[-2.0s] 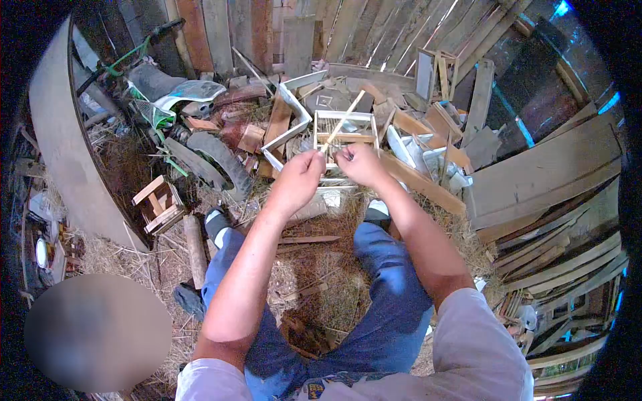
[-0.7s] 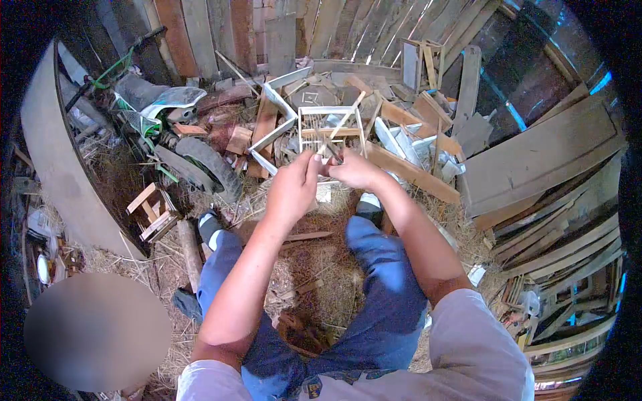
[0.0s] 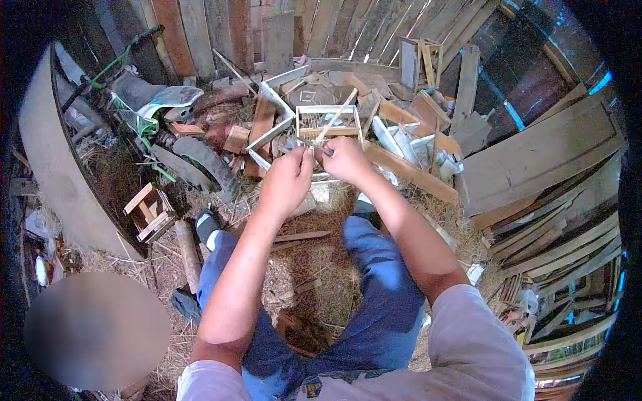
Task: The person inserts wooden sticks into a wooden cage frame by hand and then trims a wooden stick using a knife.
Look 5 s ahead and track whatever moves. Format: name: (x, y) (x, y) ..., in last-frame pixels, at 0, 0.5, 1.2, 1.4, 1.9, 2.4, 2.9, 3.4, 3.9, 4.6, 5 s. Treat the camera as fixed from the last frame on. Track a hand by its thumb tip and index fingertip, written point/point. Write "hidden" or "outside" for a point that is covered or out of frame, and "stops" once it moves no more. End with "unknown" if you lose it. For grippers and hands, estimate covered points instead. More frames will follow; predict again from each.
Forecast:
thin pale wooden stick: (314, 145) (314, 146) (303, 161) (216, 139) (293, 146) (310, 150) (312, 150) (317, 154) (319, 153) (310, 159) (317, 154)
small knife: (325, 149) (324, 150) (333, 163) (331, 160) (328, 152) (317, 153) (317, 154) (315, 157) (318, 154) (328, 161) (321, 158)
left hand: (310, 153)/(306, 160) (312, 155)/(303, 162) (309, 164)/(305, 173) (215, 141)/(230, 155) (287, 149)/(298, 171) (305, 156)/(311, 175) (308, 158)/(313, 172) (313, 162)/(314, 177) (316, 160)/(315, 160) (308, 165)/(304, 168) (313, 162)/(311, 168)
right hand: (320, 157)/(325, 161) (317, 155)/(323, 159) (330, 167)/(334, 172) (353, 155)/(362, 168) (322, 158)/(326, 163) (321, 159)/(325, 161) (321, 160)/(323, 159) (318, 161)/(320, 160) (319, 156)/(324, 158) (323, 167)/(333, 173) (316, 163)/(322, 163)

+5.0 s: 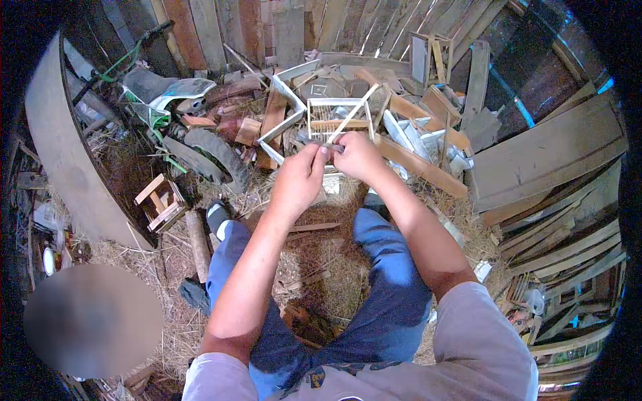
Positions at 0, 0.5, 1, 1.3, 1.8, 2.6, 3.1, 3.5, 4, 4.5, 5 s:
thin pale wooden stick: (328, 142) (330, 142) (330, 143) (335, 143) (321, 152) (329, 148) (329, 147) (329, 154) (305, 144) (312, 142) (315, 146)
small knife: (332, 147) (332, 146) (331, 147) (334, 146) (356, 153) (335, 152) (332, 151) (330, 158) (341, 146) (319, 146) (318, 148)
left hand: (324, 150)/(321, 156) (326, 152)/(323, 156) (327, 154)/(322, 158) (332, 153)/(328, 156) (322, 157)/(316, 159) (326, 157)/(325, 163) (325, 159)/(318, 166) (324, 167)/(322, 171) (302, 150)/(309, 168) (310, 151)/(312, 161) (313, 155)/(311, 161)
right hand: (327, 152)/(332, 153) (327, 151)/(328, 149) (330, 152)/(328, 147) (335, 149)/(339, 147) (339, 168)/(343, 169) (329, 156)/(334, 158) (326, 157)/(330, 157) (333, 161)/(338, 164) (332, 153)/(339, 157) (317, 152)/(323, 152) (320, 153)/(321, 153)

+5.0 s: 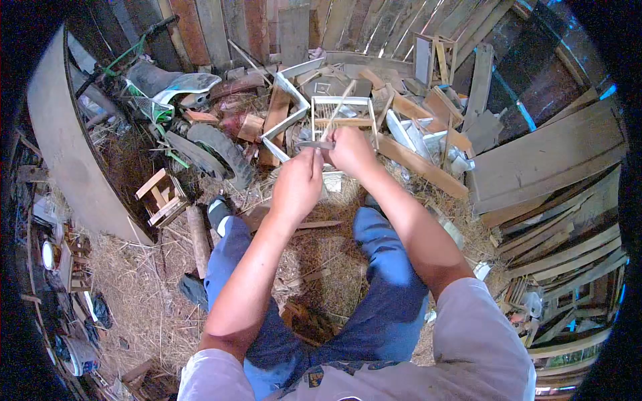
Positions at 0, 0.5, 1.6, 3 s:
thin pale wooden stick: (321, 142) (268, 159) (258, 172) (296, 136)
small knife: (323, 145) (349, 134) (308, 164) (343, 135)
left hand: (318, 152)/(316, 158) (278, 156)/(272, 162) (286, 163)/(283, 163) (298, 139)/(297, 138)
right hand: (325, 150)/(326, 150) (345, 132)/(344, 130) (315, 157)/(309, 150) (329, 128)/(333, 130)

